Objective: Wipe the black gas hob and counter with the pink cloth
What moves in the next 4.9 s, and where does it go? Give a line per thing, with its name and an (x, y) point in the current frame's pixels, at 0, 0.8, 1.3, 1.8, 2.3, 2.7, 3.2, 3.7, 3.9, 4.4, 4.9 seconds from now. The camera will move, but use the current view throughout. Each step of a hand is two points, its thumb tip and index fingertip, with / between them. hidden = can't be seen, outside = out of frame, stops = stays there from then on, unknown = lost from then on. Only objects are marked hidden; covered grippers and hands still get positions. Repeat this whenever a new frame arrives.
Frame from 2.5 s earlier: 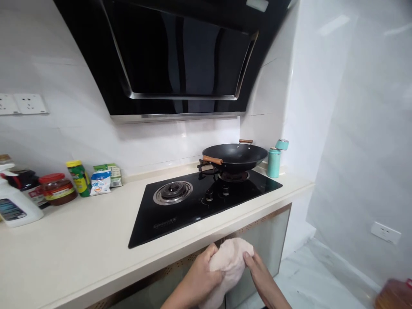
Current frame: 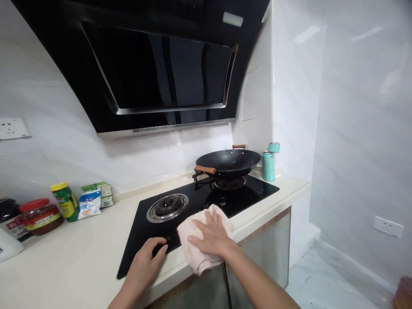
pink cloth: (203, 239) (241, 215) (252, 213) (179, 242) (181, 235) (191, 205) (178, 225) (152, 231) (153, 233) (186, 212) (149, 256)
left hand: (165, 244)/(166, 243) (129, 272)/(130, 266) (135, 268)/(134, 265) (131, 271)/(131, 269) (132, 273)/(133, 269) (130, 275)/(131, 270) (129, 270)/(130, 263) (131, 267)/(131, 265) (128, 268)/(128, 269) (127, 270)/(128, 269) (124, 266)/(122, 257)
right hand: (187, 239)/(193, 221) (238, 211)/(238, 206) (246, 207)/(251, 201) (179, 232)/(177, 222) (175, 240)/(173, 223) (185, 205)/(188, 196) (166, 226)/(172, 217) (138, 234)/(144, 220) (141, 233)/(149, 220) (182, 207)/(188, 204) (125, 269)/(134, 245)

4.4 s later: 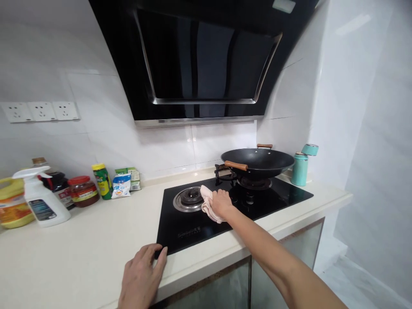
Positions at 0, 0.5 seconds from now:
pink cloth: (212, 204) (181, 241)
left hand: (164, 251)/(162, 250) (162, 247)/(157, 238)
right hand: (209, 199)/(214, 197) (162, 250)/(166, 229)

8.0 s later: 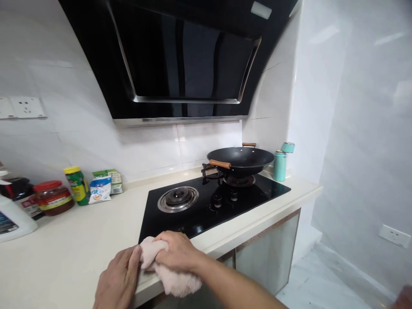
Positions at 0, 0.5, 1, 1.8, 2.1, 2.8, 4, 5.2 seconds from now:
pink cloth: (168, 265) (198, 208) (179, 235) (190, 232) (190, 232) (179, 237) (152, 289) outside
left hand: (137, 251)/(143, 249) (140, 251)/(140, 247) (140, 249)/(139, 242) (139, 252)/(136, 245) (167, 234)/(164, 223) (200, 223)/(194, 215) (168, 264)/(168, 256) outside/(89, 291)
right hand: (154, 258)/(150, 247) (189, 200)/(191, 194) (167, 236)/(164, 229) (206, 211)/(198, 207) (236, 203)/(231, 203) (238, 207)/(237, 206) stops

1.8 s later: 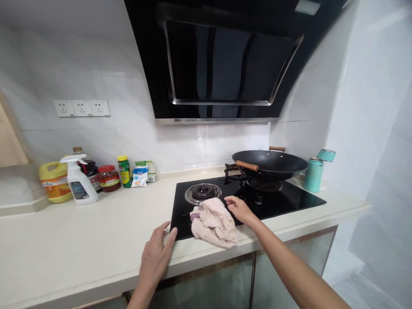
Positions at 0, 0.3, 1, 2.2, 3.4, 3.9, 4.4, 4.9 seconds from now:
pink cloth: (213, 222) (213, 222) (205, 225) (183, 261) (120, 274) (119, 272) (156, 262) (229, 242)
left hand: (173, 229)/(170, 224) (196, 219)/(193, 210) (224, 216)/(218, 208) (197, 244)/(196, 239) (136, 274)/(136, 251) (95, 294)/(123, 257) (149, 280)/(163, 251) (237, 260)/(238, 233)
right hand: (230, 206)/(223, 202) (261, 204)/(254, 203) (261, 209)/(260, 207) (263, 211)/(261, 208) (262, 210)/(261, 208) (262, 210)/(261, 208) (261, 207)/(260, 210) (263, 203)/(261, 207)

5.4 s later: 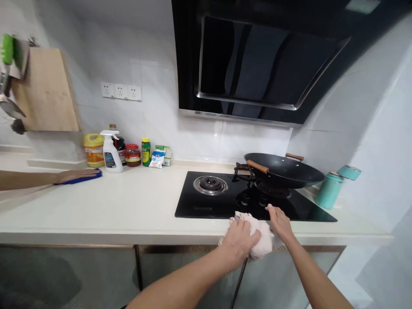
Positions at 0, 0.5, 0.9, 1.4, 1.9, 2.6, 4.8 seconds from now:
pink cloth: (253, 235) (146, 232) (160, 230) (237, 228) (264, 233) (206, 229) (250, 210)
left hand: (252, 244)/(257, 232) (127, 243)/(150, 223) (148, 241)/(167, 222) (240, 246)/(247, 225) (270, 255)/(273, 225) (183, 212)/(181, 206) unknown
right hand: (270, 205)/(264, 210) (275, 207)/(269, 210) (292, 209)/(291, 212) (292, 208)/(291, 211) (276, 221)/(269, 214) (192, 249)/(195, 217) (251, 216)/(247, 211)

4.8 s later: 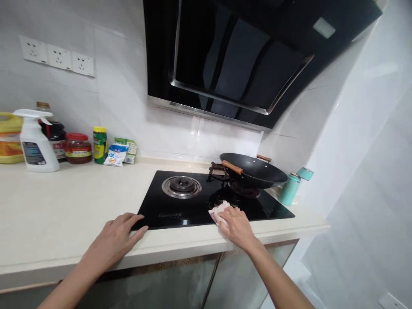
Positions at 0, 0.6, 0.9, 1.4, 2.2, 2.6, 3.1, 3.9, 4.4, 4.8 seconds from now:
pink cloth: (223, 215) (250, 205) (237, 197) (229, 197) (222, 190) (211, 191) (197, 206) (264, 220) (261, 218) (201, 220)
right hand: (224, 223)/(220, 217) (249, 201)/(253, 199) (232, 189)/(232, 192) (231, 210)/(229, 208) (215, 190)/(214, 187) (205, 194)/(205, 190) (193, 211)/(193, 204) (271, 212)/(268, 216) (255, 215)/(261, 211) (192, 229)/(198, 218)

